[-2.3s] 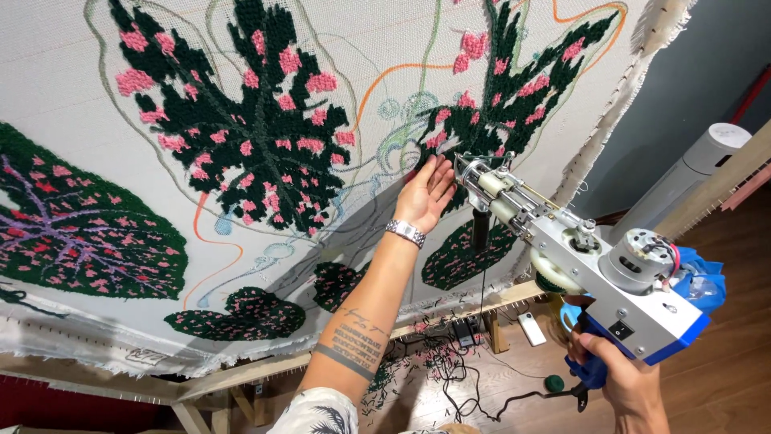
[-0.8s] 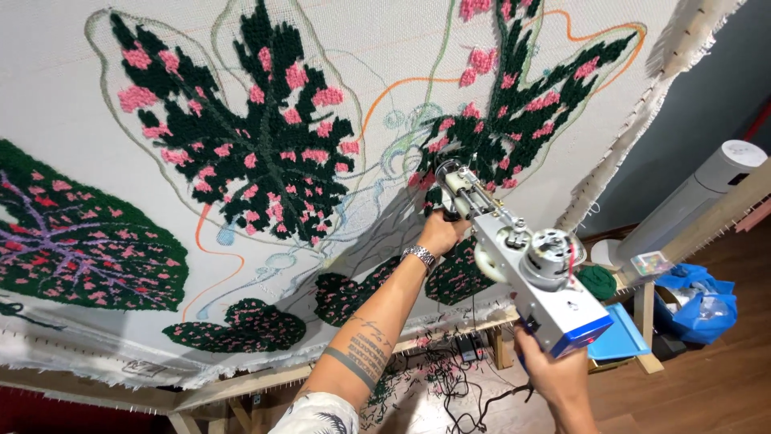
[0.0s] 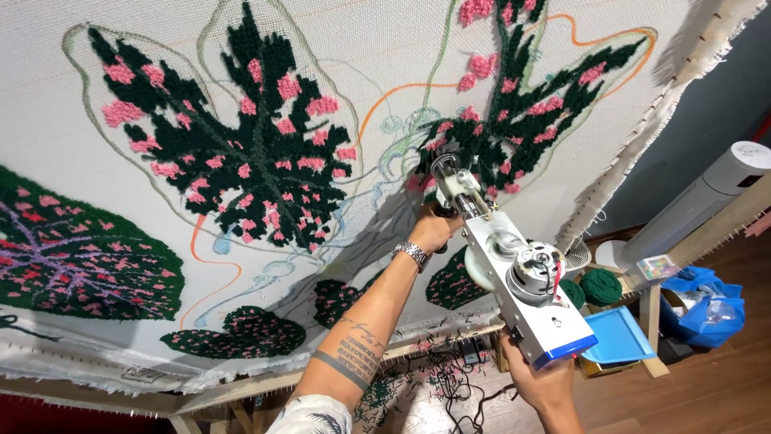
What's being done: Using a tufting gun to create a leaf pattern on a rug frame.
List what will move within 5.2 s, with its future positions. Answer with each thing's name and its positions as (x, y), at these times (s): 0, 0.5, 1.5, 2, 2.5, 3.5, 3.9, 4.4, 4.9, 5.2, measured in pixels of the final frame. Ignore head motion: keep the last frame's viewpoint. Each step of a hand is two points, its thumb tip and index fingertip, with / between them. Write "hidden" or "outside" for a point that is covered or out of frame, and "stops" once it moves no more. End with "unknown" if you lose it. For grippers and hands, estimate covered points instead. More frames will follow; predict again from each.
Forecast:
white and blue tufting gun: (508, 265) (566, 280) (594, 282) (581, 273) (558, 277) (430, 282) (401, 287) (418, 272) (488, 285) (497, 280)
left hand: (460, 227)/(463, 227) (489, 232)/(487, 232) (488, 235)/(486, 232) (476, 232)/(476, 235) (457, 231)/(458, 239) (347, 257)/(350, 263) (324, 267)/(330, 271) (337, 255)/(341, 260) (390, 243)/(395, 249) (395, 238)/(397, 249)
right hand: (506, 338)/(512, 330) (556, 352)/(555, 339) (612, 365)/(594, 329) (622, 385)/(575, 316) (491, 312)/(495, 305) outside/(631, 9) (444, 183)/(446, 193) (445, 211)/(452, 213) (489, 240)/(493, 228) (510, 262)/(511, 241)

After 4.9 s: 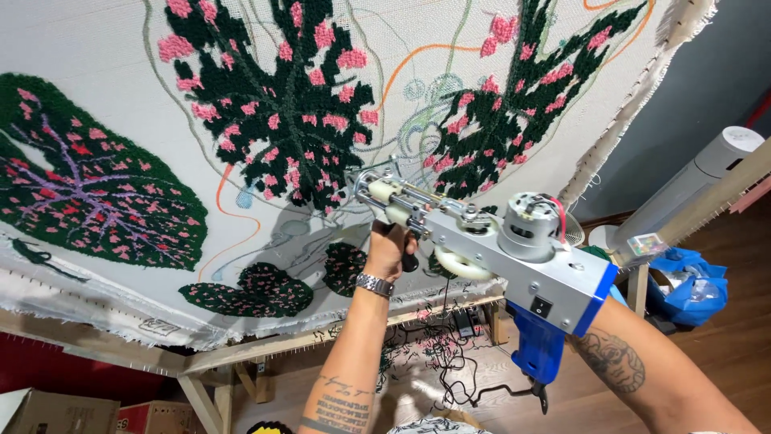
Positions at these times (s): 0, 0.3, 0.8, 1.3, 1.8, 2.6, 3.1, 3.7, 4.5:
white and blue tufting gun: (500, 257) (509, 252) (484, 237) (475, 241) (540, 254) (620, 263) (612, 260) (605, 248) (524, 232)
left hand: (406, 215)/(410, 222) (410, 211)/(412, 222) (388, 206)/(389, 213) (382, 207)/(383, 214) (434, 209)/(434, 219) (505, 221)/(499, 232) (513, 223)/(502, 213) (509, 216)/(497, 211) (468, 187)/(455, 200)
right hand: (498, 219)/(501, 208) (517, 241)/(517, 222) (535, 287)/(530, 256) (545, 277)/(529, 258) (542, 303)/(537, 301) (621, 311)/(605, 297) (607, 302)/(607, 294) (599, 288)/(599, 285) (511, 282)/(521, 270)

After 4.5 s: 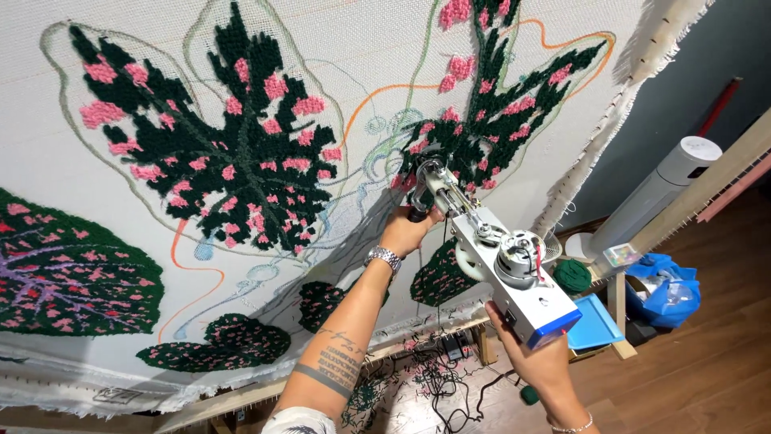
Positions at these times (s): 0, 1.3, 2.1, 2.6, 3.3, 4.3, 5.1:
white and blue tufting gun: (500, 259) (536, 278) (592, 295) (571, 276) (517, 264) (515, 259) (616, 275)
left hand: (441, 213)/(430, 227) (460, 229)/(459, 224) (492, 244)/(491, 243) (481, 244)/(476, 247) (458, 225)/(456, 226) (452, 213)/(449, 217) (490, 220)/(496, 214)
right hand: (490, 316)/(499, 301) (526, 333)/(533, 333) (588, 359)/(579, 330) (569, 340)/(563, 321) (514, 324)/(518, 317) (512, 319)/(515, 306) (614, 349)/(602, 322)

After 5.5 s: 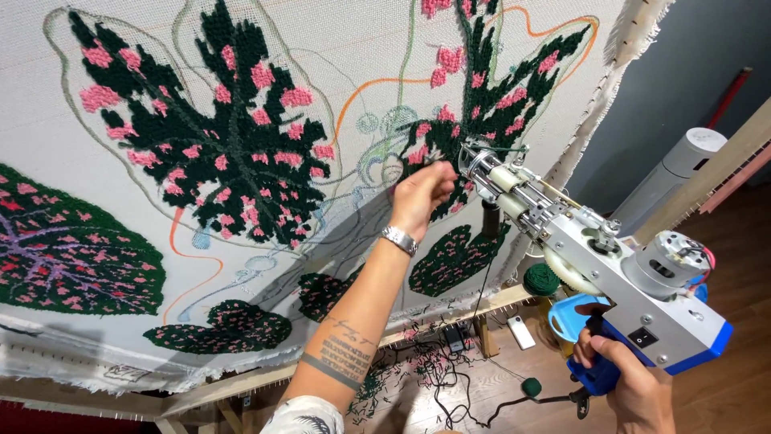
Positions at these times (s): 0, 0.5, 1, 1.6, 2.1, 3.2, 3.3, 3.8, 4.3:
white and blue tufting gun: (602, 268) (581, 268) (576, 263) (571, 253) (578, 249) (566, 251) (567, 251) (557, 247) (497, 250)
left hand: (438, 173)/(447, 171) (473, 241)/(476, 223) (477, 233)/(472, 231) (471, 240)/(479, 238) (475, 247)/(481, 245) (474, 236)/(475, 237) (473, 235)/(474, 236) (467, 228)/(469, 230) (433, 212)/(419, 216)
right hand: (597, 340)/(588, 315) (594, 339)/(579, 311) (601, 334)/(566, 315) (608, 327)/(570, 315) (615, 326)/(577, 314) (576, 321)/(553, 299) (575, 320)/(553, 297) (562, 317)/(542, 293) (489, 314)/(494, 312)

